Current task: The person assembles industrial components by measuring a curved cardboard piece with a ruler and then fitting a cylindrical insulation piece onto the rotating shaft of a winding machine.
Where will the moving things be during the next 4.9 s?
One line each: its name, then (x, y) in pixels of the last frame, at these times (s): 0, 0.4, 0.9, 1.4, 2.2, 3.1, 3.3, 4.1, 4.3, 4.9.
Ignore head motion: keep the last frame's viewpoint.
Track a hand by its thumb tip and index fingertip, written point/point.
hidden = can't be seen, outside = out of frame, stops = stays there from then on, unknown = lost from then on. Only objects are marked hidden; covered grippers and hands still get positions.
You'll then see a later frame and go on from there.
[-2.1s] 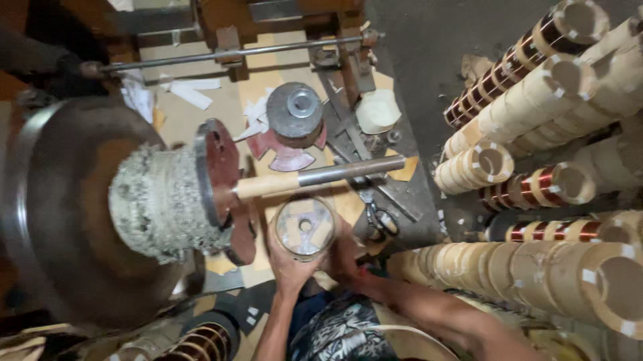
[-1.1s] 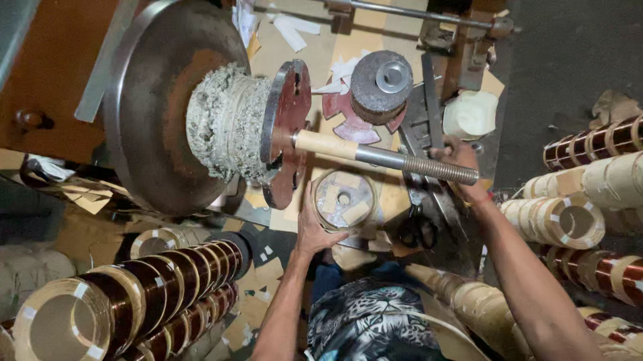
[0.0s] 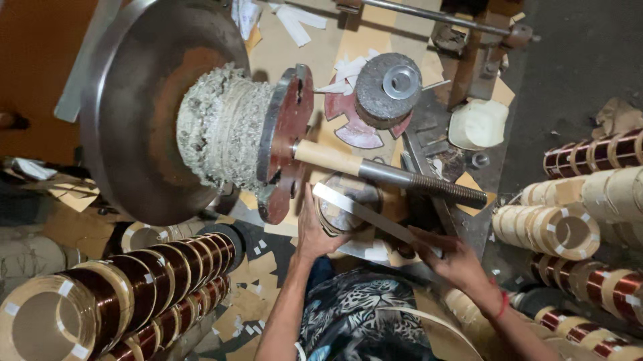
steel ruler: (377, 220) (377, 215) (385, 217) (389, 218) (395, 216) (388, 212) (375, 208) (365, 205) stops
curved cardboard strip: (346, 232) (347, 231) (341, 232) (340, 234) (333, 233) (346, 236) (339, 237) (338, 232) stops
left hand: (351, 231)/(304, 184) (354, 233)/(302, 185) (350, 235)/(301, 185) (352, 237)/(308, 184) (350, 236)/(311, 187) (355, 240)/(320, 189) (350, 239)/(313, 188) (349, 234)/(310, 184) stops
right hand: (417, 246)/(411, 228) (420, 243)/(415, 224) (428, 244)/(416, 228) (425, 246)/(418, 223) (421, 240)/(416, 218) (421, 226)/(398, 218) (402, 231)/(393, 218) (386, 226)/(380, 216) (381, 220)/(389, 223) (382, 213)/(387, 221)

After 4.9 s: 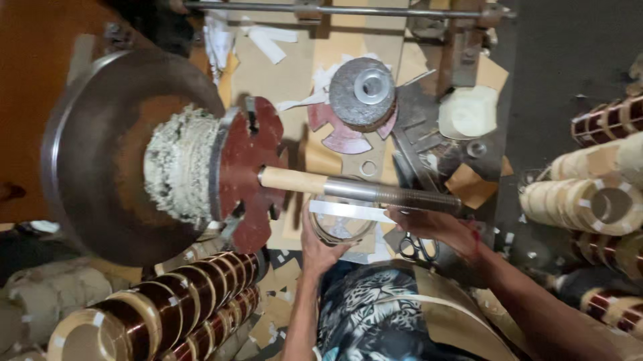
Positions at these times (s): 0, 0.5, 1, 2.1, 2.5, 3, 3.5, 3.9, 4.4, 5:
steel ruler: (364, 213) (364, 215) (361, 213) (361, 217) (370, 218) (365, 218) (363, 217) (376, 214) (390, 209) (373, 215)
curved cardboard strip: (341, 242) (341, 244) (336, 242) (338, 243) (342, 245) (340, 245) (339, 244) (354, 240) (350, 235) (340, 242)
right hand: (389, 215)/(396, 222) (389, 214)/(391, 215) (393, 208)/(393, 222) (379, 217)/(380, 215) (384, 214)/(386, 229) (389, 214)/(388, 235) (387, 213)/(390, 228) (405, 206)/(400, 210) (395, 199)/(391, 219) (380, 211)/(377, 223)

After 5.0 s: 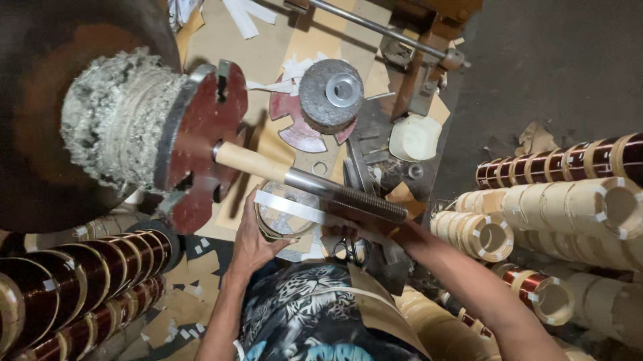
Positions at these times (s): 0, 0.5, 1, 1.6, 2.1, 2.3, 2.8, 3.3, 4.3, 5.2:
steel ruler: (320, 217) (314, 215) (315, 216) (326, 220) (308, 232) (299, 254) (299, 255) (303, 235) (378, 191) (378, 191)
curved cardboard strip: (281, 237) (280, 237) (281, 237) (285, 237) (285, 235) (283, 232) (285, 235) (288, 229) (283, 232) (257, 222)
left hand: (296, 241)/(260, 185) (291, 241)/(258, 187) (292, 240)/(260, 187) (294, 238)/(261, 187) (294, 242)/(257, 187) (295, 241)/(254, 184) (299, 240)/(257, 184) (300, 233)/(277, 194) (292, 239)/(262, 190) (267, 235)/(256, 185)
right hand: (328, 213)/(322, 225) (322, 208)/(321, 233) (324, 203)/(322, 231) (335, 209)/(328, 227) (332, 227)/(336, 247) (331, 241)/(339, 264) (328, 246)/(339, 270) (330, 234)/(339, 258) (315, 254)/(317, 208) (292, 250)/(284, 209)

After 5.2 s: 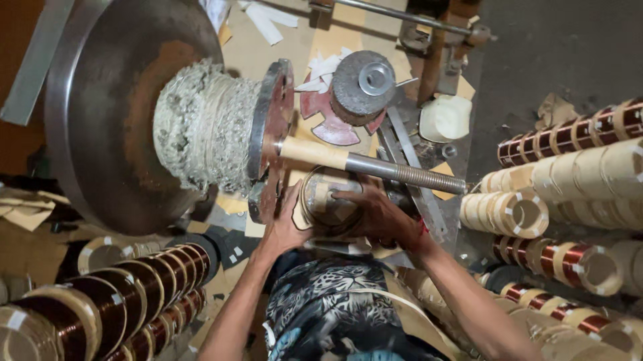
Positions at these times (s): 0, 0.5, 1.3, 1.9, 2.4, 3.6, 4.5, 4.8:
curved cardboard strip: (306, 213) (313, 218) (324, 216) (340, 182) (339, 166) (343, 163) stops
left hand: (316, 225)/(300, 177) (311, 225)/(300, 178) (316, 225)/(300, 176) (291, 210)/(280, 182) (293, 189)/(291, 191) (311, 203)/(309, 200) (314, 201)/(305, 189) (318, 197)/(310, 193)
right hand: (344, 235)/(333, 196) (352, 237)/(353, 184) (345, 231)/(354, 174) (368, 213)/(371, 193) (377, 161)/(380, 135) (337, 198)/(348, 195) (321, 192)/(309, 165) (323, 190)/(314, 164)

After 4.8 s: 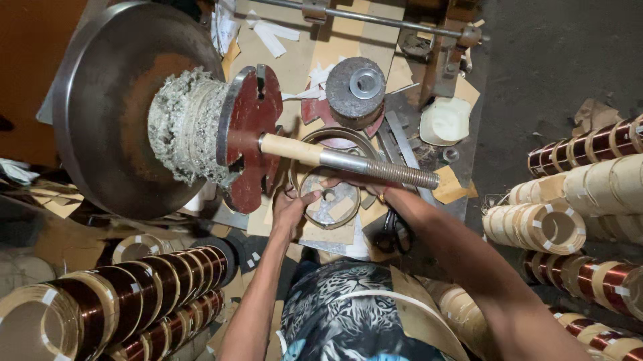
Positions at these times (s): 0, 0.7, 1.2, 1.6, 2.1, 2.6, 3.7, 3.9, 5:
metal cylinder former with taped top: (330, 198) (326, 193) (328, 190) (333, 180) (335, 177) (332, 176) (337, 182) stops
left hand: (318, 194)/(313, 190) (323, 197)/(315, 209) (326, 194)/(314, 211) (328, 219)/(295, 174) (334, 215)/(312, 176) (329, 213)/(315, 181) (337, 210)/(310, 183) (336, 209)/(316, 181) (325, 219)/(315, 204)
right hand: (322, 186)/(316, 163) (325, 183)/(330, 170) (329, 181)/(334, 168) (345, 218)/(353, 159) (333, 214)/(348, 162) (324, 212)/(345, 154) (337, 210)/(361, 154) (337, 207)/(362, 155) (348, 216)/(360, 164)

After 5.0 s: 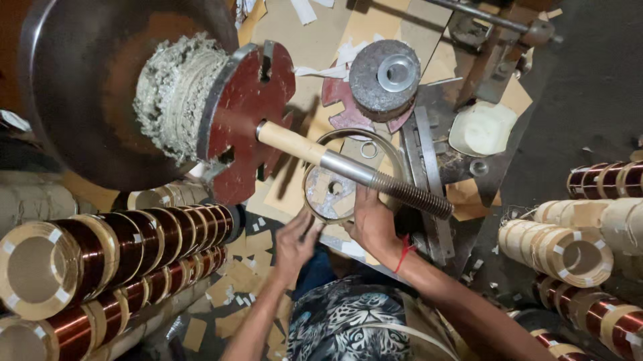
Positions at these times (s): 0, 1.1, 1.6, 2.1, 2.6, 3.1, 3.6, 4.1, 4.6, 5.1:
metal cylinder former with taped top: (334, 191) (326, 192) (326, 192) (327, 193) (325, 194) (324, 196) (325, 202) (325, 199) stops
left hand: (317, 225)/(308, 209) (325, 223)/(312, 157) (327, 223)/(309, 160) (325, 222)/(314, 166) (323, 235)/(305, 166) (322, 229)/(306, 170) (319, 234)/(293, 194) (309, 229)/(294, 208) (301, 193)/(304, 188) (308, 198)/(306, 191)
right hand: (340, 228)/(363, 177) (324, 223)/(354, 178) (325, 222)/(356, 179) (329, 219)/(361, 187) (322, 228)/(363, 170) (318, 230)/(363, 172) (329, 254)/(329, 237) (329, 244)/(323, 236) (336, 191)/(343, 190) (337, 187)/(352, 174)

